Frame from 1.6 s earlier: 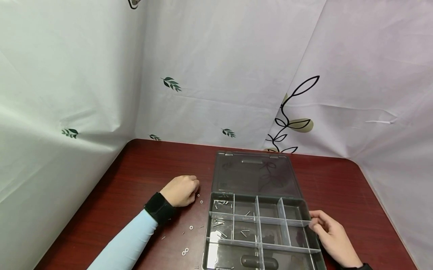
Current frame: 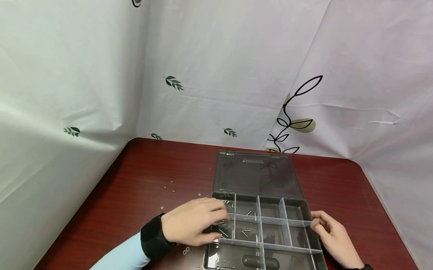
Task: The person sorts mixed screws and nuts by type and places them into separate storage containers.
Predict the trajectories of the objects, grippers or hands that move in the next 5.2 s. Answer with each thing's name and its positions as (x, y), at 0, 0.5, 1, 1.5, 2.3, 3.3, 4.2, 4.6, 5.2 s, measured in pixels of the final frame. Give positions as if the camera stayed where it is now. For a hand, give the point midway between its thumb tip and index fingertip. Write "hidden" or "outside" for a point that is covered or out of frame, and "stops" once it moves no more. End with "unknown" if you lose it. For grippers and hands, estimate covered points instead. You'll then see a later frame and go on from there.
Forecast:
left hand: (225, 231) (205, 214) (202, 225) (198, 216) (200, 211) (234, 259) (173, 221) stops

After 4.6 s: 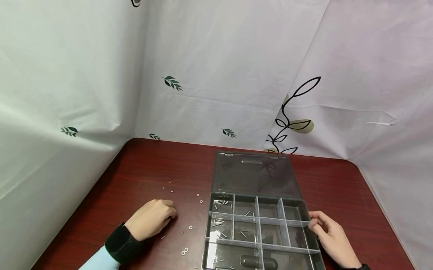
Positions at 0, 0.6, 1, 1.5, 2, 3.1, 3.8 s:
left hand: (170, 222) (173, 221) (193, 236) (208, 251) (207, 247) (160, 243) (175, 240)

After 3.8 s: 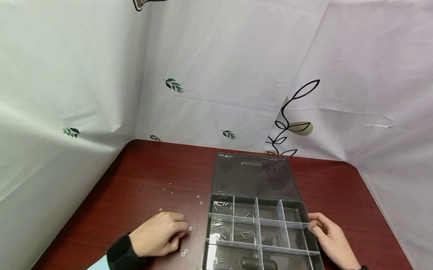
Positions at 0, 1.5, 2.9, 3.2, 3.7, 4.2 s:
left hand: (175, 240) (199, 253) (196, 257) (193, 249) (177, 231) (188, 249)

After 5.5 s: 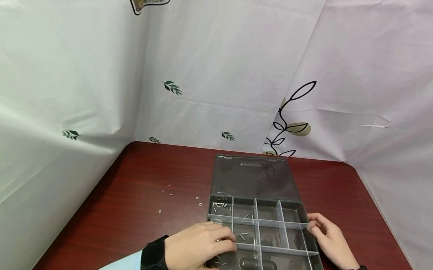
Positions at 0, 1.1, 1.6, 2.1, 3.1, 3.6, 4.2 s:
left hand: (230, 265) (197, 200) (195, 202) (200, 195) (268, 210) (243, 196) (206, 198)

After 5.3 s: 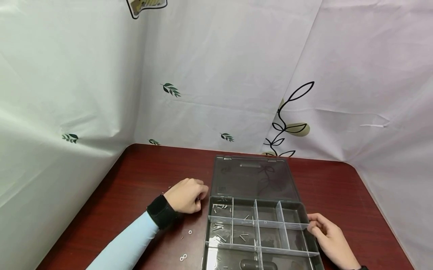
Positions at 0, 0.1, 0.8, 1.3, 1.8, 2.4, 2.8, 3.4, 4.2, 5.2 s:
silver hex nut: hidden hidden (250, 201) (271, 219) stops
silver hex nut: (190, 232) (190, 232) (190, 232) (190, 232) (190, 232) (190, 232) (189, 231) hidden hidden (264, 216)
left hand: (197, 202) (200, 199) (249, 204) (264, 212) (234, 203) (199, 219) (191, 234) (193, 219) unknown

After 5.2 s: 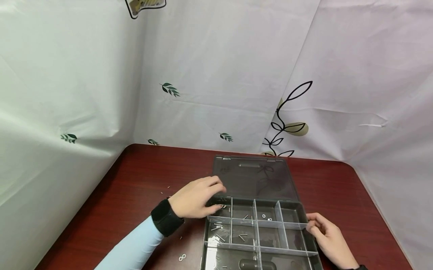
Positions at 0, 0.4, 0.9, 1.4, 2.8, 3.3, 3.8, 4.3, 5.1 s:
silver hex nut: (159, 213) (159, 213) (159, 213) (159, 213) hidden (257, 206) (260, 211) (263, 216) (263, 216)
left hand: (223, 201) (190, 202) (166, 208) (160, 218) (211, 207) (257, 208) (267, 211) (235, 206) (189, 251)

